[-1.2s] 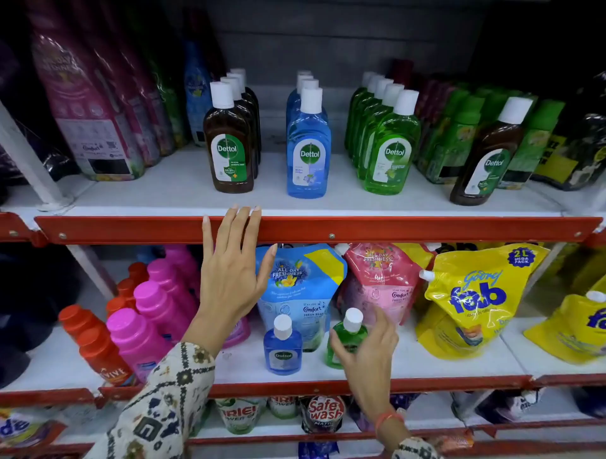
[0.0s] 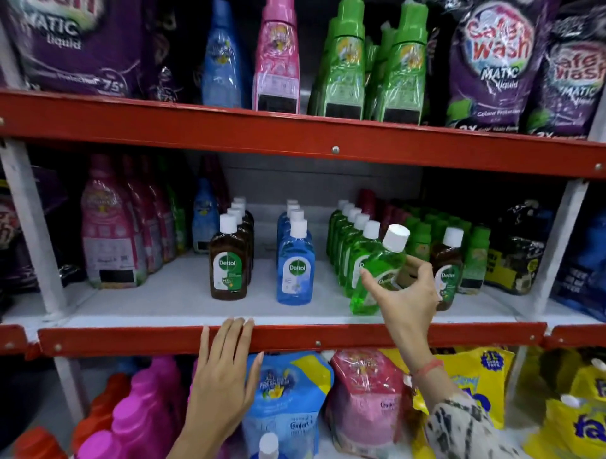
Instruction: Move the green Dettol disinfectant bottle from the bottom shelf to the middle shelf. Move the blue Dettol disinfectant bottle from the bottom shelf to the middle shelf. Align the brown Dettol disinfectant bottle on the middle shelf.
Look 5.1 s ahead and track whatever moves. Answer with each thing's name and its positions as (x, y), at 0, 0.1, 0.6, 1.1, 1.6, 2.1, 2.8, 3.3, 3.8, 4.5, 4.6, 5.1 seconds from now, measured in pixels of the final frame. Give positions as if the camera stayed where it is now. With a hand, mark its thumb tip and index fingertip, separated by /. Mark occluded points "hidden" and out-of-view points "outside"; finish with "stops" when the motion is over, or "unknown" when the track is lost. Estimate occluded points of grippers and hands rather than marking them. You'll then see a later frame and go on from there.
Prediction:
blue Dettol bottle: (269, 450) (269, 450) (269, 450) (269, 450) outside (278, 457) (312, 275) (304, 278) stops
brown Dettol bottle: (446, 271) (446, 271) (446, 271) (446, 271) (446, 271) (446, 271) (446, 271) (446, 271) (446, 271) (445, 272) (443, 273) (294, 272)
left hand: (258, 354)/(249, 325) (255, 354)/(249, 326) (256, 339)/(252, 307) (250, 336)/(250, 310) (250, 336)/(248, 315) (254, 338)/(249, 315) (254, 340)/(250, 319) (254, 342)/(250, 320) (256, 341)/(249, 317) (256, 341)/(249, 316) (255, 343)/(248, 317) (206, 347)/(195, 315)
right hand: (361, 270)/(401, 259) (360, 267)/(396, 259) (360, 271)/(392, 260) (352, 345)/(372, 330) outside/(284, 452) outside/(299, 450) (299, 275)/(335, 258) (290, 275)/(322, 262) (401, 276)/(411, 273) (420, 279)/(453, 281) (418, 280)/(456, 275) (266, 292)/(309, 266)

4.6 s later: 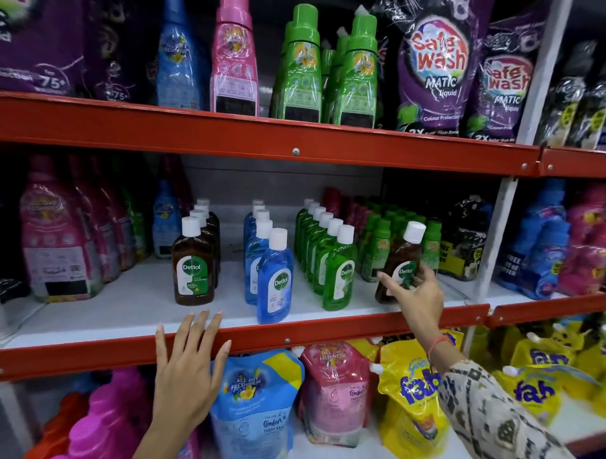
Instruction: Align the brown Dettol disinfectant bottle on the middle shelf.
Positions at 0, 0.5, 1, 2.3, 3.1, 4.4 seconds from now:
brown Dettol bottle: (401, 265) (260, 272) (195, 279) (180, 283) stops
left hand: (224, 346)/(215, 320) (171, 355)/(158, 322) (154, 357)/(145, 322) (135, 270)/(174, 271) (220, 261)/(252, 281) (295, 268)/(304, 267)
right hand: (379, 273)/(412, 266) (232, 294)/(275, 266) (162, 289)/(217, 277) (196, 282)/(201, 298) (301, 263)/(294, 283) (359, 265)/(353, 278)

